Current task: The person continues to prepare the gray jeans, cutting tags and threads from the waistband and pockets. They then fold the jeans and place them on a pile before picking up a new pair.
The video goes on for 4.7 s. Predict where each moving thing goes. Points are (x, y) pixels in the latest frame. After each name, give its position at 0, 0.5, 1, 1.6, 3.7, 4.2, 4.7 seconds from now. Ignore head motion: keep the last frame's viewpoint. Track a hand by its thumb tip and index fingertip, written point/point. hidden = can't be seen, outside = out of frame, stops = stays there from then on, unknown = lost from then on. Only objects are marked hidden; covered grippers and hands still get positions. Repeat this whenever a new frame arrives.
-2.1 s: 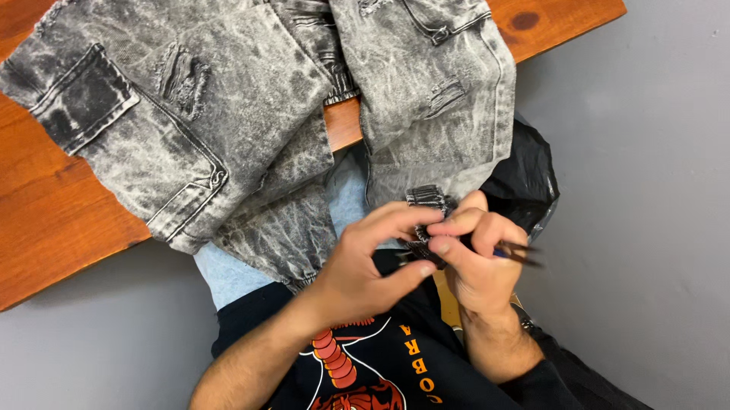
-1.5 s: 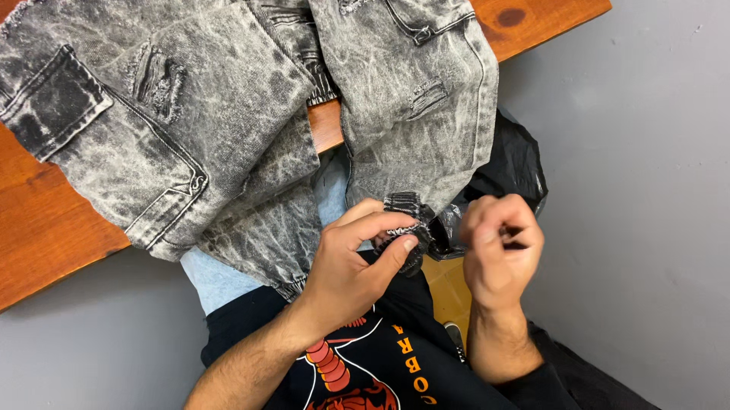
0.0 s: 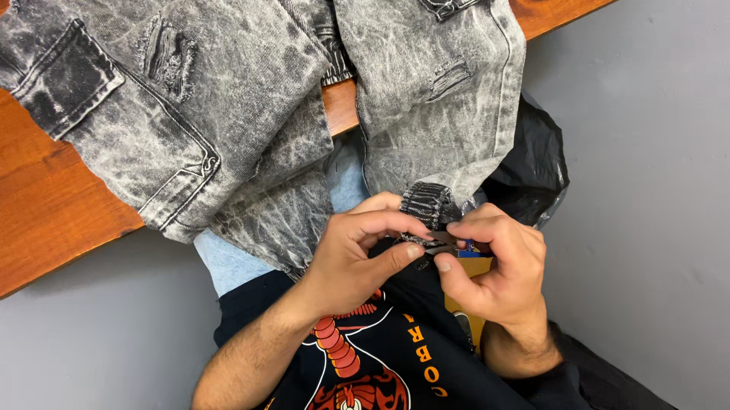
gray acid-wash cargo jeans: (305, 74) (303, 74) (304, 73) (311, 70) (313, 77) (313, 87) (319, 86)
blue thread snips: (459, 244) (447, 249) (447, 249) (498, 243) (542, 325) stops
left hand: (422, 255)/(426, 234) (425, 255)/(429, 240) (427, 254)/(433, 238) (416, 277)/(400, 247) unknown
right hand: (433, 257)/(448, 232) (431, 254)/(441, 243) (433, 254)/(445, 243) (455, 259)/(488, 260) (524, 362)/(527, 343) (517, 362)/(521, 338) (544, 365)/(529, 335)

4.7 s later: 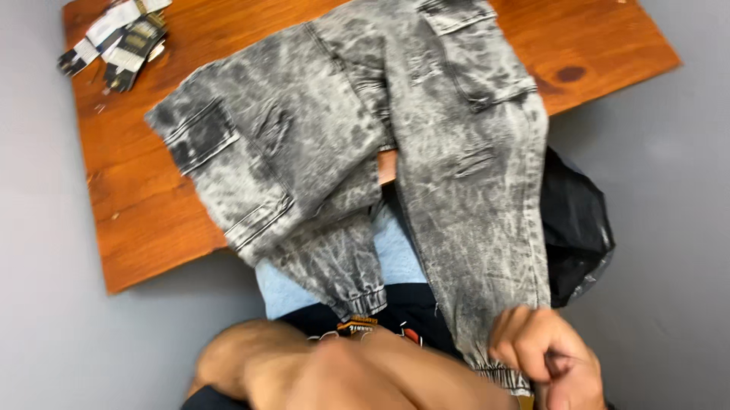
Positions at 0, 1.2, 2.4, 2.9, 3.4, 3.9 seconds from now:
gray acid-wash cargo jeans: (370, 142) (376, 123) (377, 107) (377, 107) (378, 117) (378, 109)
blue thread snips: (557, 362) outside outside (457, 15) (452, 26) outside
left hand: (482, 339)/(501, 355) (418, 27)/(422, 35) (411, 61)/(436, 29) (422, 27)/(422, 25) (433, 49)/(426, 26) (434, 40)/(423, 33)
right hand: (557, 398)/(553, 378) outside (443, 41)/(479, 1) (436, 58)/(468, 21) (434, 66)/(462, 25) (456, 14)/(446, 2)

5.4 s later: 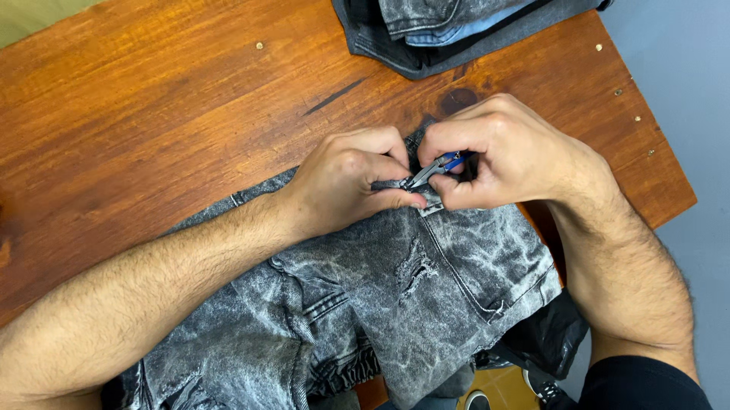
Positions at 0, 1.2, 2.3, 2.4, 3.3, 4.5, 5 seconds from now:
gray acid-wash cargo jeans: (356, 317) (356, 317) (359, 313) (358, 313) (350, 314) (342, 312) (343, 312)
blue thread snips: (445, 164) (443, 164) (522, 76) (538, 57) hidden (530, 58) (530, 58)
left hand: (424, 212)/(410, 191) (423, 211)/(412, 190) (411, 178)/(407, 173) (410, 174)/(402, 169) (373, 115)/(358, 140) (433, 222)/(435, 181) (393, 167)/(416, 137)
right hand: (438, 180)/(431, 179) (442, 182)/(427, 179) (522, 93)/(521, 87) (525, 81)/(527, 70) (510, 37)/(527, 60) (465, 213)/(460, 205) (433, 185)/(455, 126)

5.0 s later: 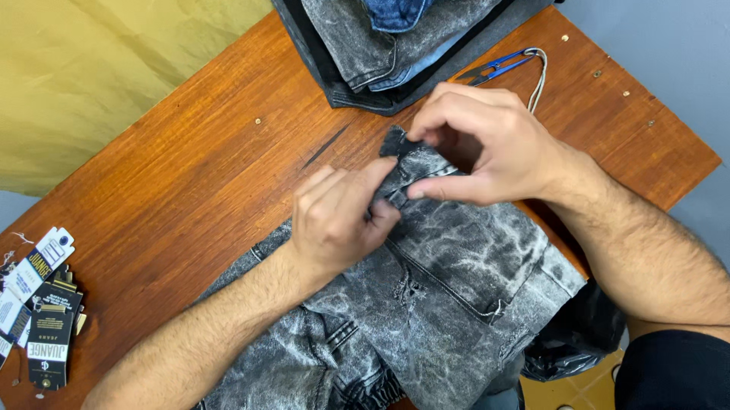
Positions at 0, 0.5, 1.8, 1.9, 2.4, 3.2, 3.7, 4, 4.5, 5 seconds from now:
gray acid-wash cargo jeans: (367, 338) (364, 345) (380, 340) (378, 340) (376, 340) (370, 382) outside outside outside outside
blue thread snips: (495, 68) (495, 68) (495, 68) (495, 68) (502, 67) (511, 308) outside outside outside outside
left hand: (380, 198)/(392, 169) (392, 181)/(397, 170) (397, 194)/(411, 190) (400, 217)/(410, 216) (417, 234)/(415, 234) (431, 355)/(435, 315) outside (495, 407)/(491, 406) outside outside
right hand: (412, 209)/(420, 154) (426, 168)/(413, 168) (448, 184)/(435, 175) (466, 191)/(450, 180) (508, 90)/(488, 64) (463, 312)/(464, 274) outside outside outside outside

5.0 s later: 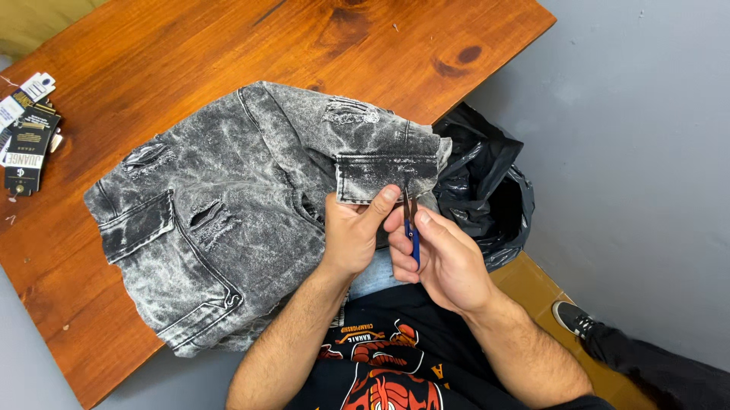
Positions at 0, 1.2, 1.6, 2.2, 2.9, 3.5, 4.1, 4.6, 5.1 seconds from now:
gray acid-wash cargo jeans: (285, 211) (297, 222) (298, 220) (295, 220) (297, 220) stops
blue thread snips: (412, 228) (413, 218) (415, 216) (414, 210) (414, 212) (470, 203) (442, 214) (438, 213) (435, 211)
left hand: (401, 198)/(401, 200) (404, 207)/(407, 241) (399, 202)/(403, 229) (397, 196)/(402, 224) (396, 203)/(403, 229) (409, 207)/(410, 193) (414, 198)/(414, 177) (412, 204)/(411, 179) (411, 202)/(406, 175)
right hand: (419, 218)/(386, 228) (417, 229)/(395, 239) (418, 226)/(400, 242) (416, 223)/(401, 243) (417, 225)/(401, 246) (431, 196)/(442, 190) (429, 219)/(425, 217) (422, 219)/(427, 218) (427, 214)/(421, 227)

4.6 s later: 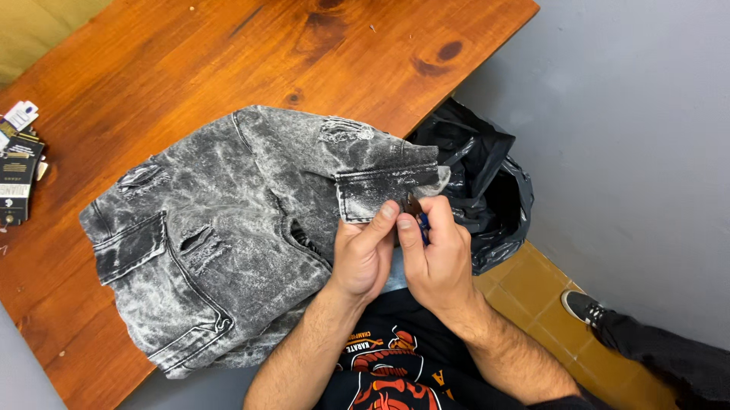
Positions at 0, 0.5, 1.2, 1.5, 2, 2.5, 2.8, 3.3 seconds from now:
blue thread snips: (420, 219) (416, 217) (424, 226) (424, 225) (428, 222) (441, 224) (469, 212) (456, 219)
left hand: (396, 209)/(394, 183) (394, 207)/(388, 180) (396, 211)/(398, 189) (397, 214)/(409, 218) (398, 217)/(403, 199) (400, 210)/(401, 190) (401, 215)/(402, 198) (378, 210)/(394, 207)
right hand: (407, 224)/(413, 222) (411, 219)/(407, 232) (408, 226)/(413, 223) (410, 224)/(414, 223) (412, 222)/(416, 223) (430, 218)/(422, 220) (438, 204)/(457, 188) (414, 208)/(428, 208)

